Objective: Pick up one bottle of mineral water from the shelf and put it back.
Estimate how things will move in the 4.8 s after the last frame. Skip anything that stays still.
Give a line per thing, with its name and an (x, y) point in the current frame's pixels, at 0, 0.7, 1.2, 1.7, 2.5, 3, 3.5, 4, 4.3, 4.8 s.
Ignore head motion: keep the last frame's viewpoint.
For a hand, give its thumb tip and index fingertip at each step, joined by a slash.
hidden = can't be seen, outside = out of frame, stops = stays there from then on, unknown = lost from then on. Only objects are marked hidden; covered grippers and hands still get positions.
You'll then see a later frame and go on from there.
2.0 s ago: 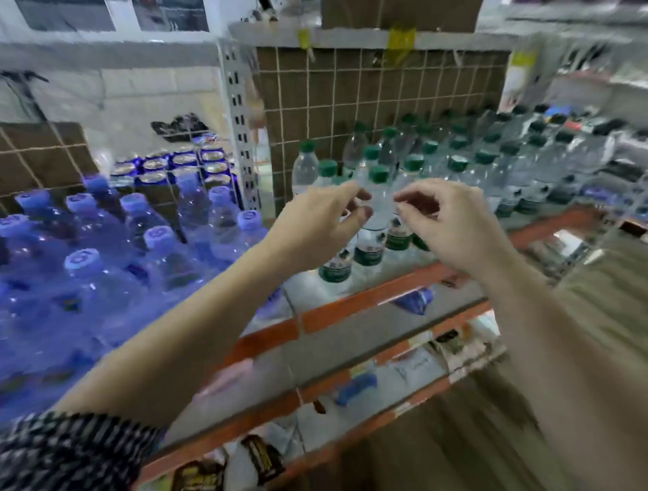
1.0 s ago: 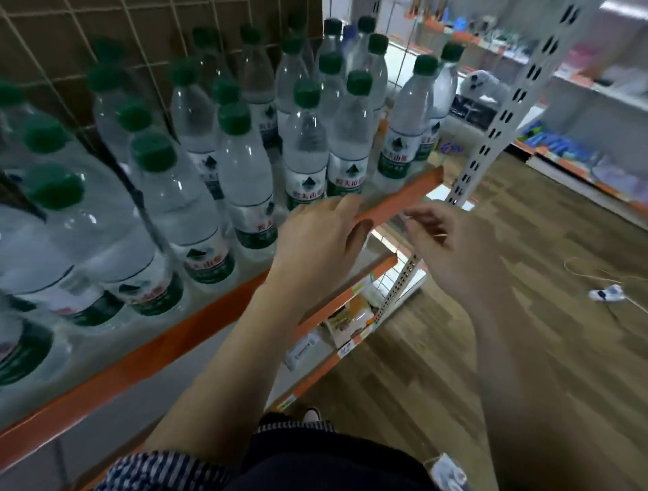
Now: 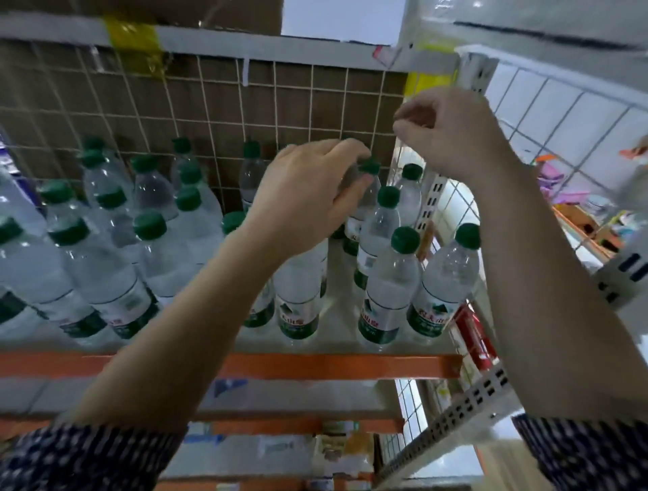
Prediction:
purple-capped Ganten water bottle: hidden hidden hidden (414, 141) (371, 139) (189, 266) outside outside outside outside
left hand: (370, 171)/(367, 156) (348, 149)/(344, 150) (348, 151)/(344, 155) (346, 139)/(344, 142) (395, 150)/(365, 135) (146, 269)/(187, 247) outside outside outside outside
right hand: (396, 119)/(391, 116) (396, 163)/(413, 171) (393, 175)/(412, 180) (425, 73)/(434, 78) outside/(377, 29) (139, 204)/(157, 177) outside outside outside outside

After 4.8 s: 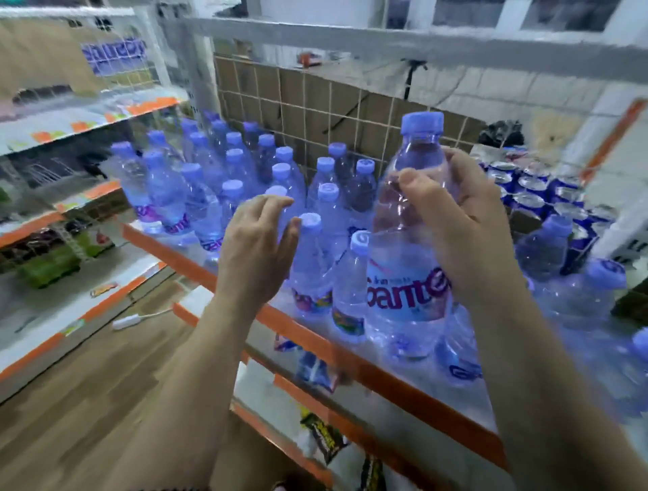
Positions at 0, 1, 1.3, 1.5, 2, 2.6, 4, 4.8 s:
purple-capped Ganten water bottle: (412, 243) (353, 160) (353, 202) (349, 219) (362, 207) (382, 235) (445, 227) hidden
left hand: (293, 218)/(285, 206) (323, 179)/(329, 192) (323, 179)/(330, 190) (321, 170)/(333, 171) (365, 261)/(366, 249) (368, 270)/(354, 253) (422, 217)/(423, 214) outside
right hand: (406, 176)/(401, 169) (356, 129)/(388, 109) (353, 169)/(382, 163) (339, 188)/(369, 184) (351, 205)/(367, 195) (382, 228)/(402, 214) (496, 226)/(497, 216) unknown

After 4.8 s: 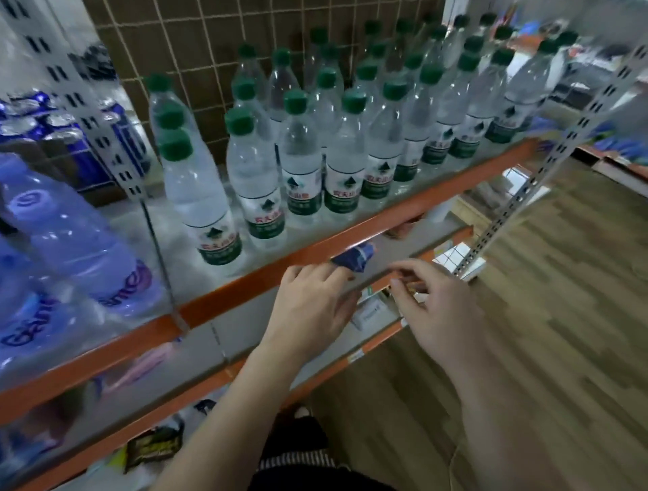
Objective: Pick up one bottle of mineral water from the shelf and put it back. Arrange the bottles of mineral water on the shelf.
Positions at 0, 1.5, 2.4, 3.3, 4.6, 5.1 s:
green-capped water bottle: hidden (543, 12) (480, 33) (472, 42) (474, 43) (478, 38)
green-capped water bottle: hidden (517, 36) (456, 57) (456, 44) (460, 34) (460, 34)
left hand: (355, 293)/(349, 280) outside (462, 32)/(453, 23) (458, 24)/(445, 19) (444, 30)/(431, 16) (424, 7)/outside
right hand: (394, 280)/(389, 264) outside (467, 23)/(457, 17) (461, 27)/(461, 16) (463, 26)/(463, 15) outside

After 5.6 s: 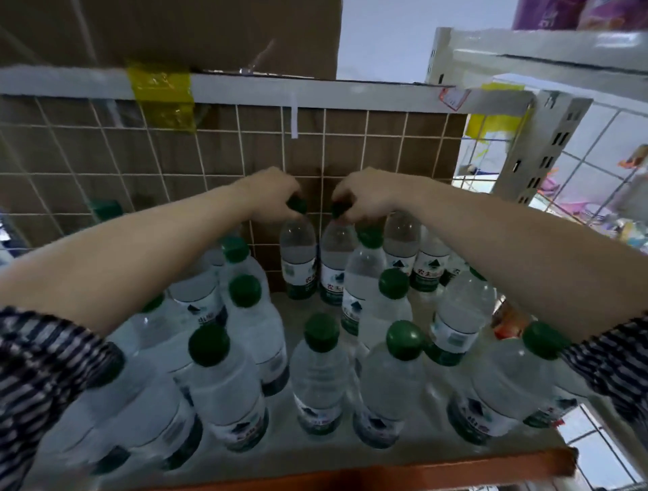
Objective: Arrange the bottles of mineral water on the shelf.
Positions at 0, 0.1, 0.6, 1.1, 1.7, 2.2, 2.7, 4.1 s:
green-capped water bottle: (337, 255) (336, 255) (370, 223) (367, 221) hidden hidden hidden hidden
green-capped water bottle: (298, 250) (296, 249) (334, 246) (332, 247) hidden hidden hidden hidden
green-capped water bottle: hidden hidden hidden hidden (218, 251) (252, 241) (291, 246) hidden
green-capped water bottle: (197, 289) (197, 289) (197, 289) (197, 289) (197, 289) (206, 261) (247, 238) (252, 259)
green-capped water bottle: hidden hidden hidden hidden (86, 259) (86, 259) hidden (99, 250)
left hand: (302, 214)/(298, 206) (302, 214)/(301, 208) (326, 209)/(346, 197) (302, 189)/(303, 181) (189, 220)/(164, 234) (207, 240)/(207, 229) (253, 223)/(253, 211) (119, 215)/(131, 205)
right hand: (337, 220)/(330, 209) (334, 223)/(333, 213) (373, 215)/(375, 203) (322, 188)/(327, 179) (198, 218)/(198, 203) (247, 218)/(250, 199) (296, 216)/(285, 200) (99, 254)/(105, 231)

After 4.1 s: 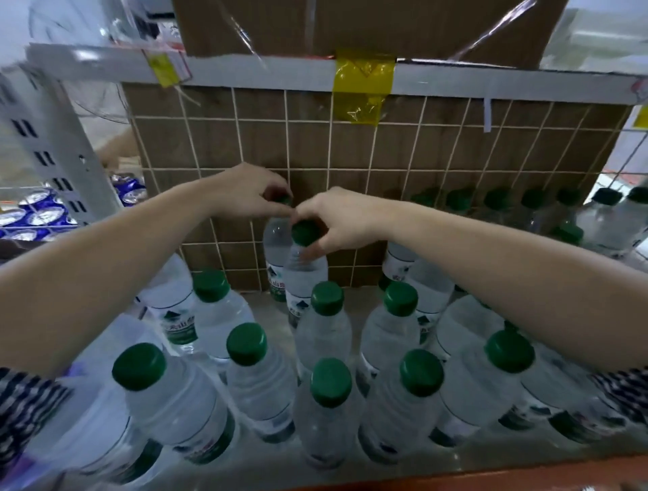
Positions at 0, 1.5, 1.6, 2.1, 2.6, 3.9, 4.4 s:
green-capped water bottle: (306, 273) (372, 246) (374, 246) (343, 264) stops
green-capped water bottle: (279, 248) (326, 247) (322, 253) stops
green-capped water bottle: (223, 319) (223, 319) (223, 319) (223, 319) (286, 265) (298, 251) (253, 263)
green-capped water bottle: (170, 299) (170, 299) (170, 299) (175, 278) (216, 263) (257, 250) (210, 262)
green-capped water bottle: (261, 385) (261, 385) (261, 385) (261, 385) (261, 385) (261, 385) (168, 413)
left hand: (295, 212)/(293, 200) (333, 220)/(328, 201) (317, 213)/(315, 194) (173, 259)/(164, 241) (198, 239)/(191, 224) (245, 227)/(255, 199) (129, 304)/(141, 307)
right hand: (298, 253)/(288, 229) (375, 222)/(366, 198) (365, 220)/(359, 193) (205, 297)/(182, 276) (241, 246)/(236, 230) (283, 225)/(282, 199) (96, 394)/(120, 365)

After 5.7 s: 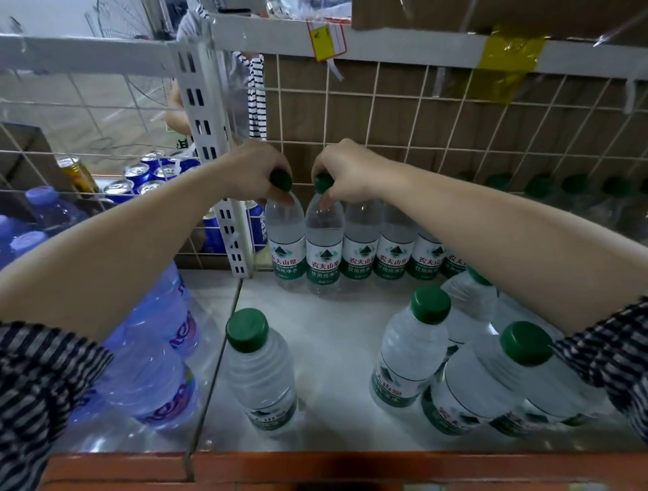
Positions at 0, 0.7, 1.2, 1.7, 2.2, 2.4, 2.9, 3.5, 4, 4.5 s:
green-capped water bottle: (324, 233) (323, 231) (332, 250) hidden hidden hidden hidden hidden hidden hidden
green-capped water bottle: (286, 231) (284, 231) (296, 253) hidden hidden hidden hidden hidden hidden hidden
left hand: (295, 203)/(286, 189) (298, 203)/(281, 180) (413, 200)/(413, 182) outside outside outside outside outside outside outside
right hand: (318, 204)/(317, 184) (316, 205)/(319, 178) (455, 198)/(448, 187) outside outside outside outside outside outside outside

